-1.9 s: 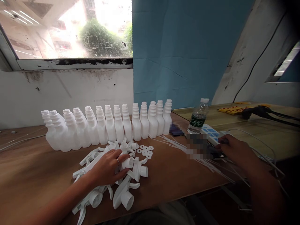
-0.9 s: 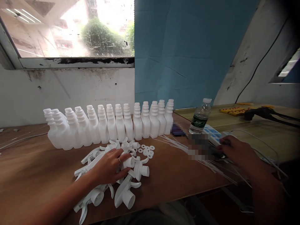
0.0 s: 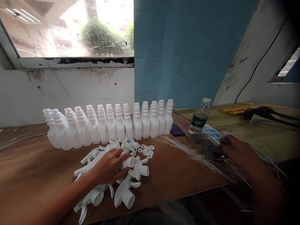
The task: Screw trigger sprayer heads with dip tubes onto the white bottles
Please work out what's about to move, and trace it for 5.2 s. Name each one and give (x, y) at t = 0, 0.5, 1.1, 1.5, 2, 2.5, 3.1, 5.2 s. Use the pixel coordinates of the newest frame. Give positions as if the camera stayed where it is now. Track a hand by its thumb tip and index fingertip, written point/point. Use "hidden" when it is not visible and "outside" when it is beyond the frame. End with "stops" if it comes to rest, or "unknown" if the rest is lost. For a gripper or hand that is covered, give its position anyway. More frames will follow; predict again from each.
small screwdriver: (225, 141) (214, 139) (202, 137) (204, 138) (172, 156) (194, 136) (202, 135) hidden

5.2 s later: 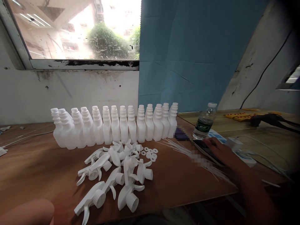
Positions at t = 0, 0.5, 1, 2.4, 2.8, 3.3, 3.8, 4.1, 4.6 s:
white trigger sprayer head: (130, 165) (130, 165) (130, 165) (134, 161) (140, 175) (171, 218) (158, 204) (153, 199) (153, 205)
small white ring gasket: hidden hidden hidden hidden hidden hidden (156, 161) (151, 177) (151, 189)
small screwdriver: hidden (207, 145) (176, 164) (172, 161) stops
white trigger sprayer head: (91, 198) (91, 198) (91, 198) (91, 198) (91, 198) (91, 198) (88, 187) (82, 185) (82, 186)
white trigger sprayer head: (127, 194) (127, 194) (127, 194) (127, 194) (127, 194) (127, 194) (126, 180) (123, 174) (123, 175)
white trigger sprayer head: (113, 179) (113, 179) (113, 179) (113, 179) (113, 179) (113, 179) (108, 174) (104, 173) (104, 174)
right hand: (204, 140)/(207, 145) (196, 143)/(198, 143) (175, 158)/(170, 159) (148, 152)/(143, 154) (147, 155)/(139, 157) (160, 154)/(149, 147) (164, 165)/(158, 162) (161, 178)/(155, 179) (158, 199)/(155, 196)

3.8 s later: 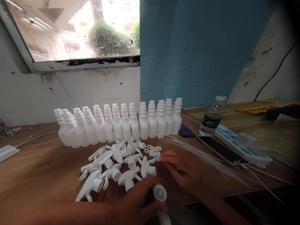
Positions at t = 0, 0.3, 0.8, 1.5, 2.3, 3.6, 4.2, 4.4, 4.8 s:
white trigger sprayer head: (161, 201) (156, 197) (156, 203) (158, 204) (158, 204) (160, 201) stops
thin translucent dip tube: hidden hidden hidden hidden hidden (215, 137) (179, 144) stops
small white ring gasket: (158, 159) (154, 175) (153, 187) (154, 188) (153, 189) (155, 188) (156, 190) stops
left hand: (164, 208)/(164, 190) (156, 200)/(157, 183) (155, 198)/(153, 188) (156, 200)/(160, 196) (155, 199)/(156, 195) (155, 202)/(160, 184) (155, 202)/(159, 189) (156, 203)/(161, 186) (157, 204)/(160, 188)
right hand: (167, 163)/(160, 160) (163, 176)/(157, 177) (161, 197)/(157, 194) (159, 197)/(153, 193) (162, 196)/(155, 196) (215, 133)/(216, 132) (163, 168)/(164, 171) (160, 176)/(165, 178) (156, 179)/(159, 181)

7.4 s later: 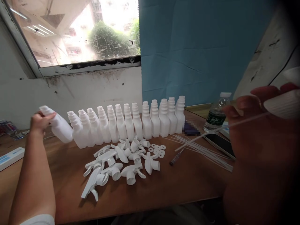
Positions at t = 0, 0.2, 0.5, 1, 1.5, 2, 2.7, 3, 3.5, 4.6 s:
white trigger sprayer head: hidden (277, 84) (274, 84) (276, 87) (269, 91) (292, 97) (186, 123) (180, 127) (158, 129) (154, 126)
white plastic bottle: (60, 127) (59, 126) (57, 126) (49, 119) (110, 139) (108, 163) (131, 172) (157, 175) (158, 171) (154, 170)
thin translucent dip tube: hidden (201, 121) (196, 120) (183, 114) (173, 116) (180, 109) hidden hidden hidden hidden

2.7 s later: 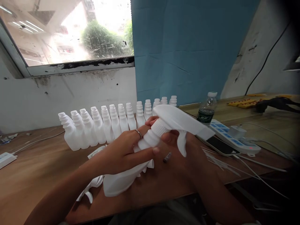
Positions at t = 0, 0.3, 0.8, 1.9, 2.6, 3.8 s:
white trigger sprayer head: (174, 121) (169, 125) (150, 127) (145, 125) (146, 127) (161, 126)
white plastic bottle: (125, 171) (150, 172) (150, 169) (146, 169) (146, 171) (152, 173)
left hand: (160, 149)/(159, 143) (169, 153)/(163, 155) (141, 153)/(137, 132) (133, 129)/(129, 131) (134, 133)/(128, 134) (103, 163)/(108, 164)
right hand: (162, 128)/(155, 124) (156, 135)/(159, 128) (140, 142)/(158, 134) (146, 138)/(145, 129) (142, 140)/(142, 130) (140, 142)/(149, 142)

